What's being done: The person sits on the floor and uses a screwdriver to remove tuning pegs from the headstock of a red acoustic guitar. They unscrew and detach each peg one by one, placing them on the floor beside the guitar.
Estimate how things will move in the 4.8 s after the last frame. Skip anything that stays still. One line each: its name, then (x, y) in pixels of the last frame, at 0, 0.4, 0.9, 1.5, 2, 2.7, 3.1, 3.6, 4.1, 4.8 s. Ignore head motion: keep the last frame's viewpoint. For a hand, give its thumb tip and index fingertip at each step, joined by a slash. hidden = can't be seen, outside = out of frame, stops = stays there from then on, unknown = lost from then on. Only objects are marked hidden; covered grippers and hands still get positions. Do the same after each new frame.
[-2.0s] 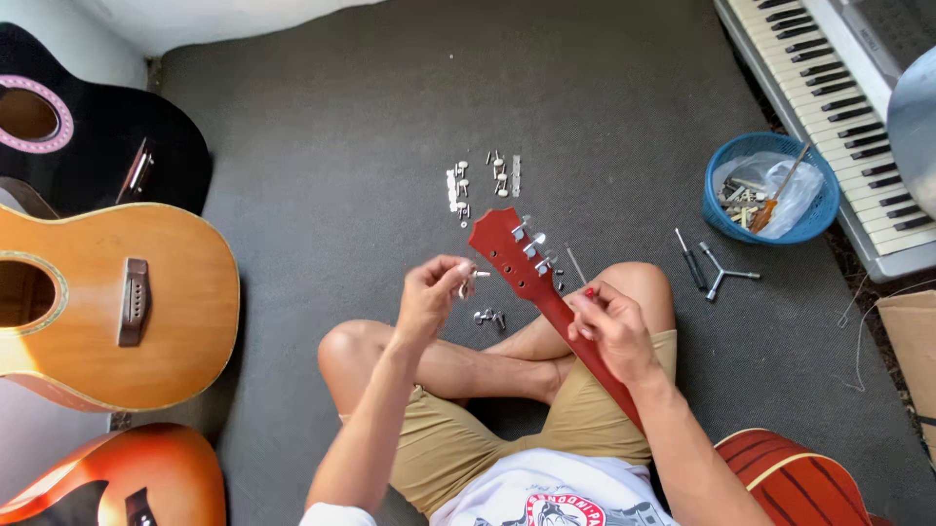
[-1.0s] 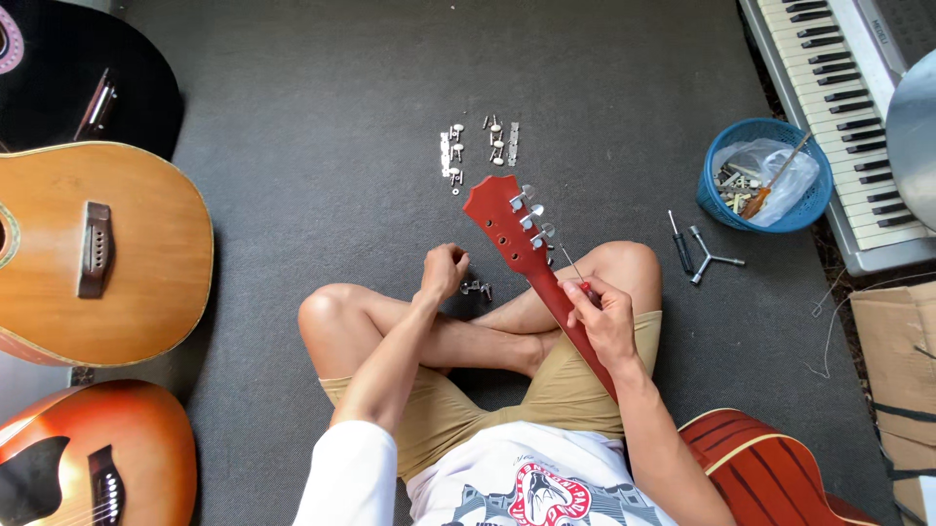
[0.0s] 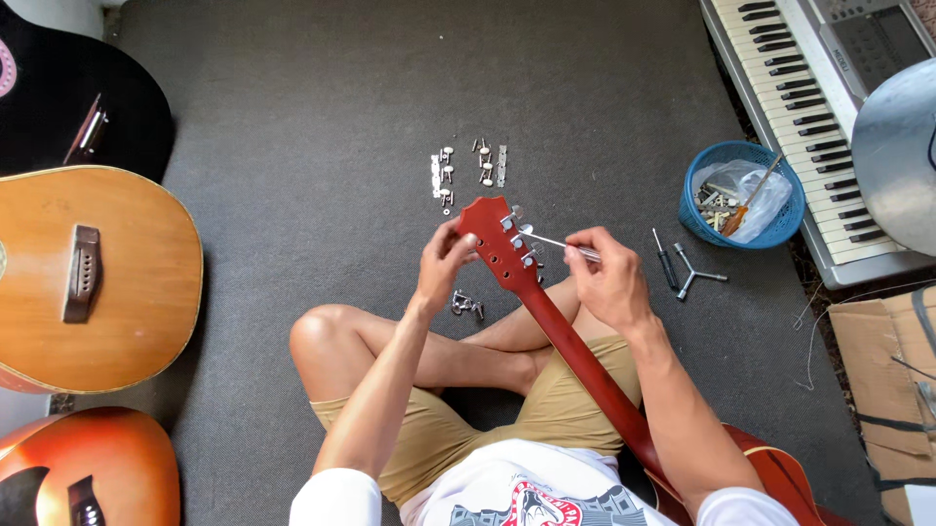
red-handled screwdriver: (573, 250) (553, 245) (542, 241) hidden hidden hidden hidden hidden hidden hidden
left hand: (477, 234)/(469, 219) (489, 246)/(480, 227) (491, 246)/(482, 229) (505, 238)/(491, 232) (506, 237)/(496, 236) (503, 237)/(508, 233) (507, 238)/(514, 234) (503, 240)/(510, 235) (504, 240)/(509, 235) (505, 234)/(503, 228)
right hand: (570, 251)/(566, 241) (547, 243)/(540, 240) (541, 245)/(535, 242) (525, 237)/(524, 239) (540, 243)/(535, 244) (516, 232)/(522, 234) (523, 242)/(517, 218) (533, 243)/(515, 212) (525, 239)/(519, 207) (529, 252)/(498, 214)

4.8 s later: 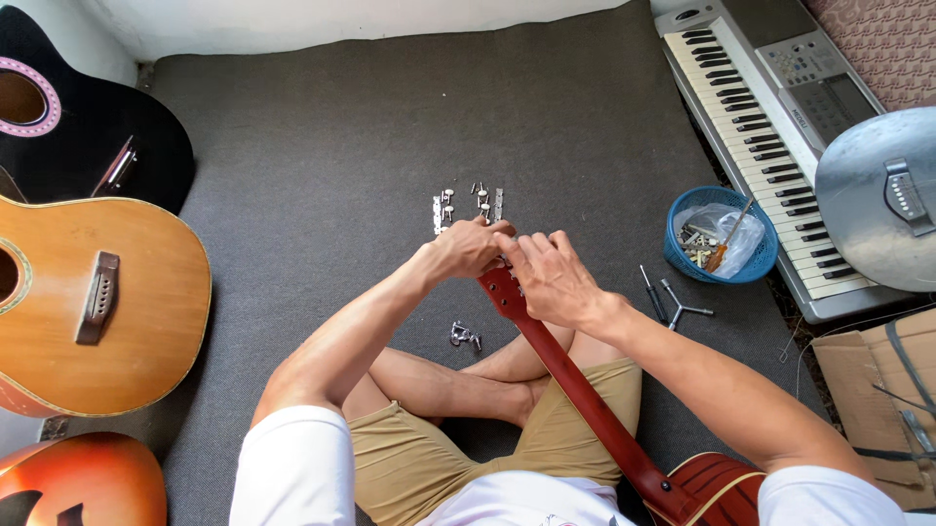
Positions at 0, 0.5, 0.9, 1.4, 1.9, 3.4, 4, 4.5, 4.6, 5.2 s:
right hand: (524, 271)/(497, 236) (519, 265)/(504, 229) (520, 267)/(504, 226) (511, 271)/(498, 238) (520, 268)/(511, 238) (526, 271)/(504, 229) stops

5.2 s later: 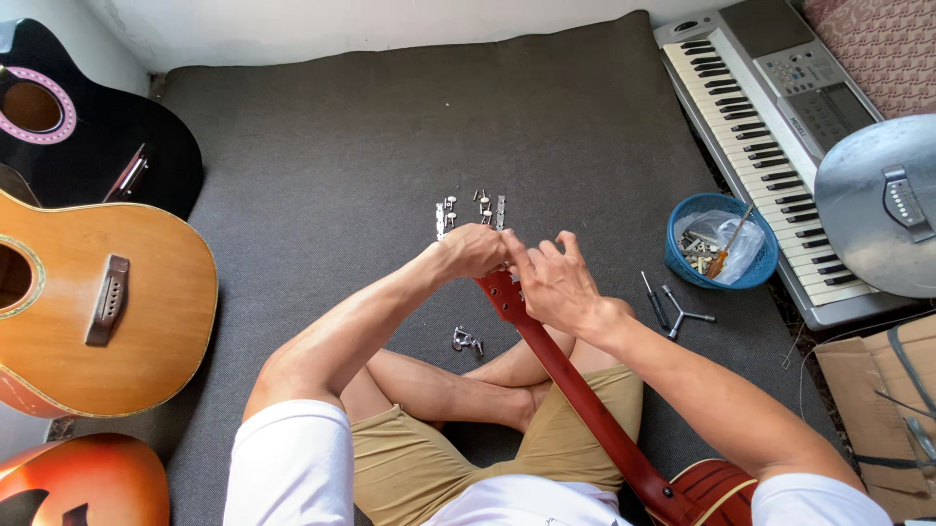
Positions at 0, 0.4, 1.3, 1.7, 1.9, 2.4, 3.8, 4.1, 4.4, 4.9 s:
red-handled screwdriver: hidden hidden hidden hidden hidden hidden (577, 271) (595, 279) (587, 288) (592, 295)
left hand: (506, 264)/(500, 254) (507, 263)/(499, 252) (507, 266)/(500, 253) (508, 266)/(500, 255) (506, 262)/(500, 255) (505, 263)/(504, 258) (504, 267)/(516, 262) (502, 264)/(515, 259) (509, 267)/(525, 255) (508, 265)/(513, 260)
right hand: (518, 269)/(507, 230) (532, 278)/(504, 232) (514, 270)/(512, 229) (524, 268)/(512, 230) (520, 265)/(513, 226) (512, 266)/(512, 225) (598, 266)/(582, 257) (612, 279)/(593, 273) (604, 287)/(587, 284) (609, 296)/(591, 292)

